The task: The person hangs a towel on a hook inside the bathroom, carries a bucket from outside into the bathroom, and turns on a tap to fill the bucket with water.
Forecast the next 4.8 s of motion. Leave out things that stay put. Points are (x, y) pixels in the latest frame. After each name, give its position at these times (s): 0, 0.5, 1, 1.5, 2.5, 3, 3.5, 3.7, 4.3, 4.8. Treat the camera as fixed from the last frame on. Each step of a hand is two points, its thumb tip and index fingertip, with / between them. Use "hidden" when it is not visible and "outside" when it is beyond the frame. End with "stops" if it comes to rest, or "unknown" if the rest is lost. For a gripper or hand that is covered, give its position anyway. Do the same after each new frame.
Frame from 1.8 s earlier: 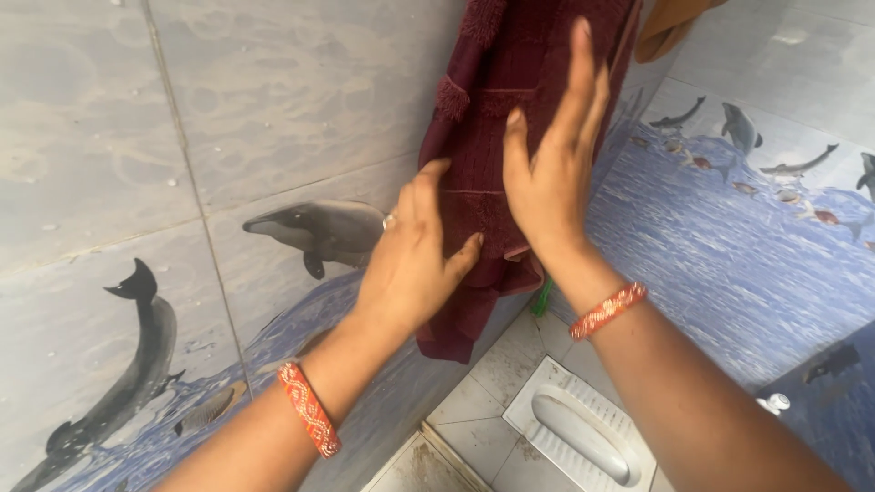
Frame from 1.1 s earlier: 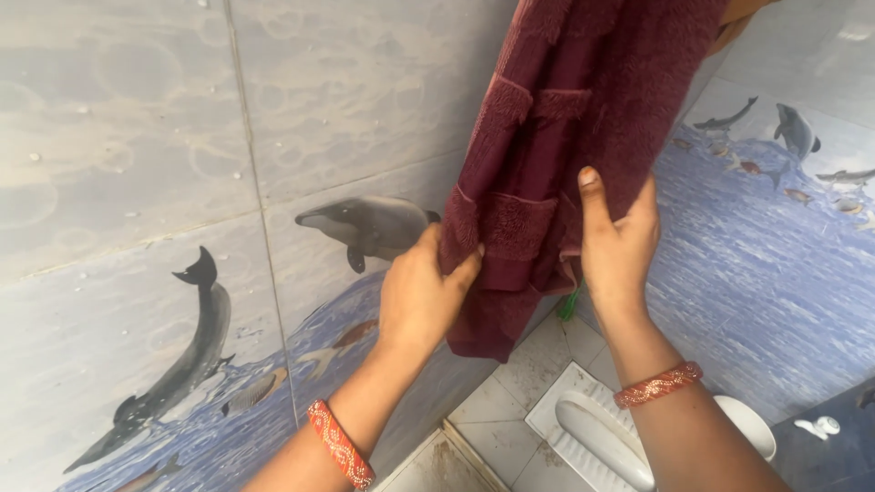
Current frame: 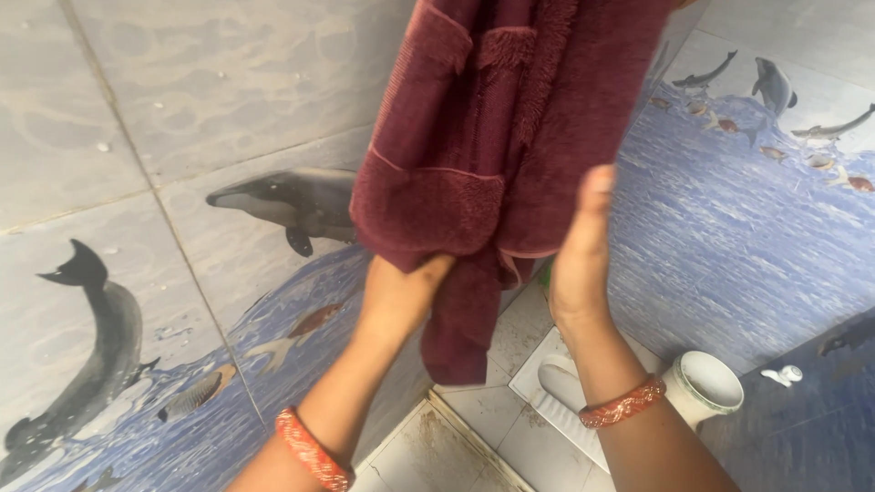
maroon towel: (499, 150) (469, 167) (450, 176) (459, 165) (450, 170) (462, 164) (454, 177) (462, 177) (454, 166) (465, 163)
left hand: (450, 255)/(442, 227) (422, 254)/(409, 228) (394, 251)/(391, 261) (491, 262)/(481, 249) (415, 233)/(409, 224) (430, 254)/(403, 227) (394, 259)/(388, 250) (400, 258)/(381, 236) (437, 266)/(406, 230) (446, 254)/(437, 226)
right hand: (600, 181)/(580, 163) (534, 226)/(534, 199) (542, 236)/(525, 235) (473, 285)/(474, 258) (545, 199)/(534, 200) (517, 221)/(523, 228) (581, 218)/(564, 219) (596, 223)/(619, 203) (469, 258)/(450, 260) (451, 270)/(435, 263)

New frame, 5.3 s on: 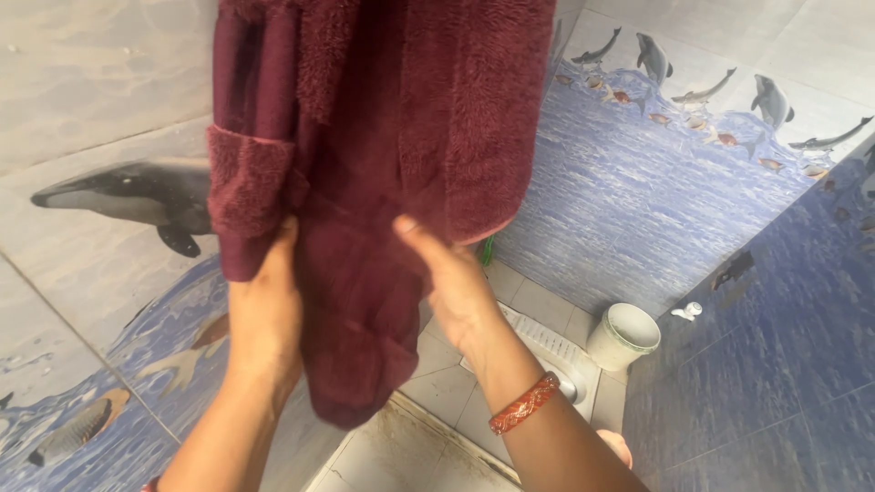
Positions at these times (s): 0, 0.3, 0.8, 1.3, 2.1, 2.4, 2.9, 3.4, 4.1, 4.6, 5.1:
maroon towel: (376, 171) (394, 147) (379, 149) (398, 143) (363, 143) (353, 143) (363, 142) (363, 132) (371, 142) (350, 131) (361, 127)
left hand: (284, 221)/(281, 198) (275, 213)/(281, 185) (274, 188)/(276, 171) (325, 203)/(266, 159) (340, 218)/(339, 209) (327, 202)/(346, 235) (356, 228)/(335, 195) (324, 215)/(348, 222) (286, 226)/(316, 243) (265, 233)/(282, 232) (226, 238)/(237, 261)
right hand: (410, 223)/(416, 218) (483, 207)/(478, 214) (459, 215)/(456, 200) (480, 195)/(479, 193) (364, 241)/(402, 221) (366, 237)/(387, 236) (406, 226)/(448, 242) (361, 214)/(388, 210) (395, 197)/(411, 190) (324, 226)/(321, 222) (368, 222)/(377, 201)

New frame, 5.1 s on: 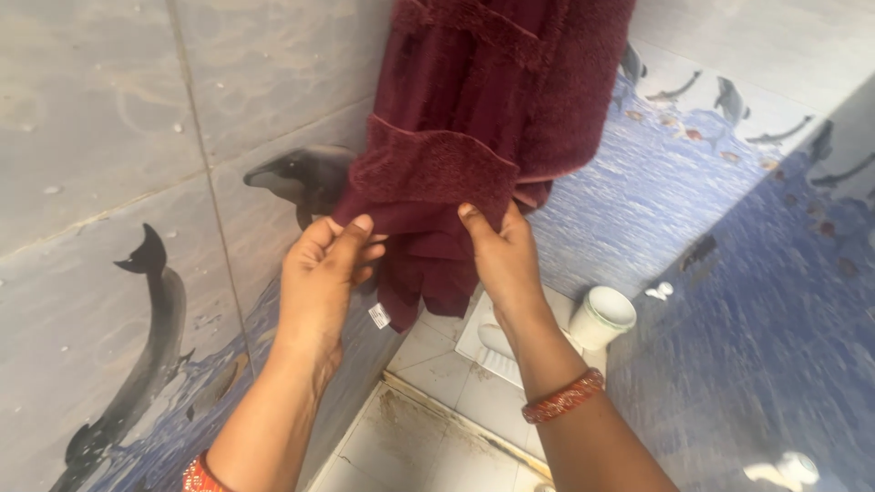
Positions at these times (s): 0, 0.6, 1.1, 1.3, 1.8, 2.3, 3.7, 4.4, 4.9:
maroon towel: (476, 130) (456, 159) (485, 170) (485, 170) (485, 170) (485, 170) hidden hidden hidden
left hand: (364, 220)/(370, 239) (382, 261)/(394, 272) (386, 269)/(380, 267) (390, 267)/(376, 266) (383, 296)/(356, 295) (250, 390)/(221, 390) unknown
right hand: (466, 208)/(466, 191) (449, 246)/(504, 190) (431, 266)/(458, 203) (434, 267)/(458, 199) (415, 299)/(439, 203) (295, 412)/(278, 290) unknown

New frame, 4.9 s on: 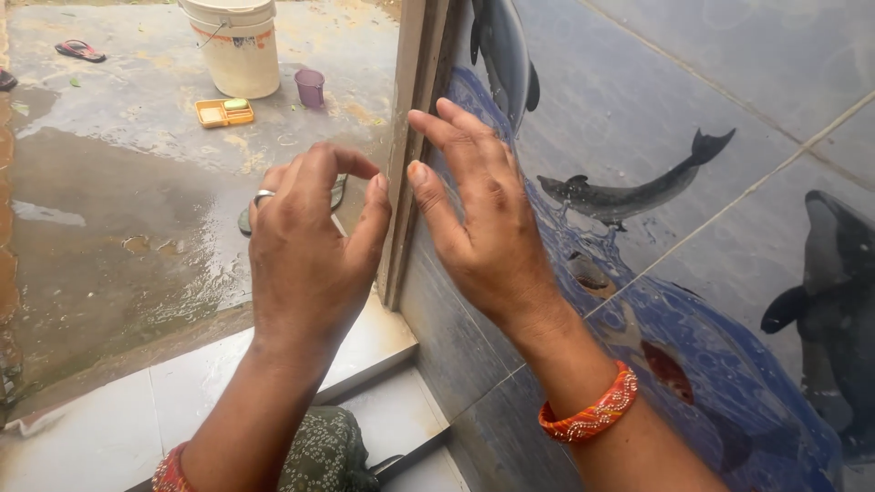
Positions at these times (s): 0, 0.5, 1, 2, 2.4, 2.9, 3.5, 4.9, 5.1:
left hand: (382, 181)/(367, 175) (294, 163)/(281, 163) (179, 125)/(165, 124) outside outside outside outside outside outside
right hand: (419, 169)/(419, 117) (360, 169)/(357, 113) (271, 147)/(259, 88) outside outside outside outside outside outside

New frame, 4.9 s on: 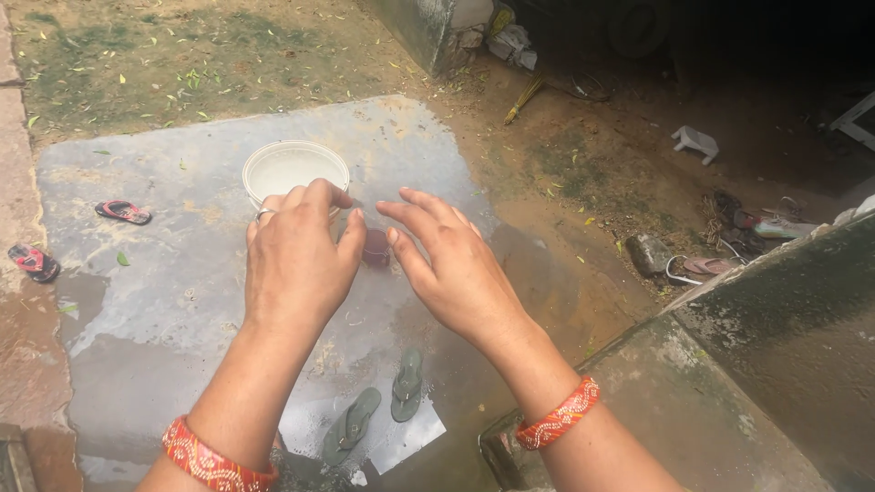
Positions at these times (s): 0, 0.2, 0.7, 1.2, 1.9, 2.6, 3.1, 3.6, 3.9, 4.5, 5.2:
large white plastic bucket: (295, 180) (295, 180) (295, 180) (295, 180) (295, 180) (295, 180) (295, 180) (325, 273) (323, 270) (327, 266) (358, 217)
left hand: (358, 217)/(339, 206) (364, 197)/(348, 185) (336, 205)/(321, 197) (347, 214)/(333, 208) (336, 252)/(326, 266) (345, 284)/(331, 303) (336, 299)/(319, 324) (344, 314)/(320, 342) (341, 320)/(341, 331) (342, 304)/(341, 312) (367, 257)/(357, 271)
right hand: (393, 236)/(382, 206) (395, 214)/(385, 187) (401, 195)/(397, 176) (392, 195)/(390, 180) (397, 227)/(395, 213) (390, 273)/(388, 260) (382, 282)/(377, 272) (394, 299)/(391, 290) (396, 302)/(395, 293) (396, 305)/(397, 294) (394, 249)/(430, 257)

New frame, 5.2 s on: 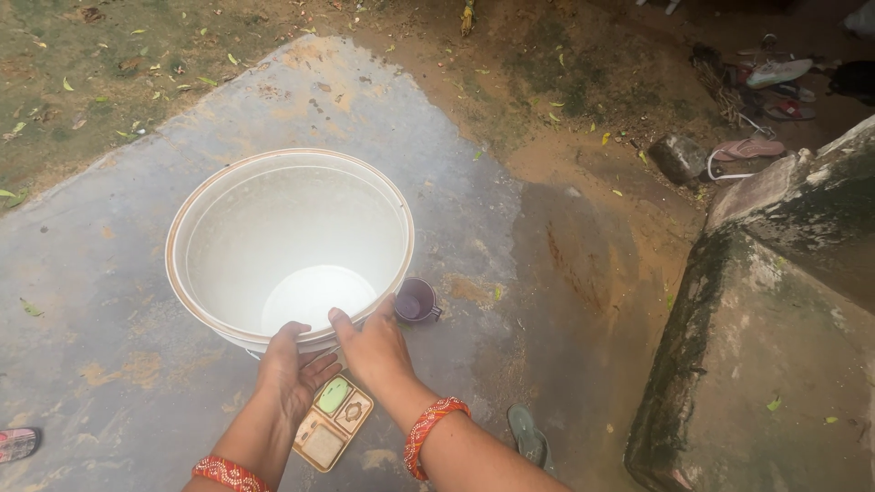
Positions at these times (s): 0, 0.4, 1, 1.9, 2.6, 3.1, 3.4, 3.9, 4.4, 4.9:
large white plastic bucket: (291, 251) (269, 225) (295, 242) (334, 437) outside hidden hidden hidden hidden hidden
left hand: (304, 325)/(303, 337) (288, 302)/(292, 311) (302, 293)/(298, 308) (334, 371)/(339, 375) outside outside outside outside outside unknown
right hand: (334, 314)/(397, 298) (329, 287)/(342, 298) (373, 295)/(378, 291) (439, 403)/(442, 394) outside outside outside outside unknown

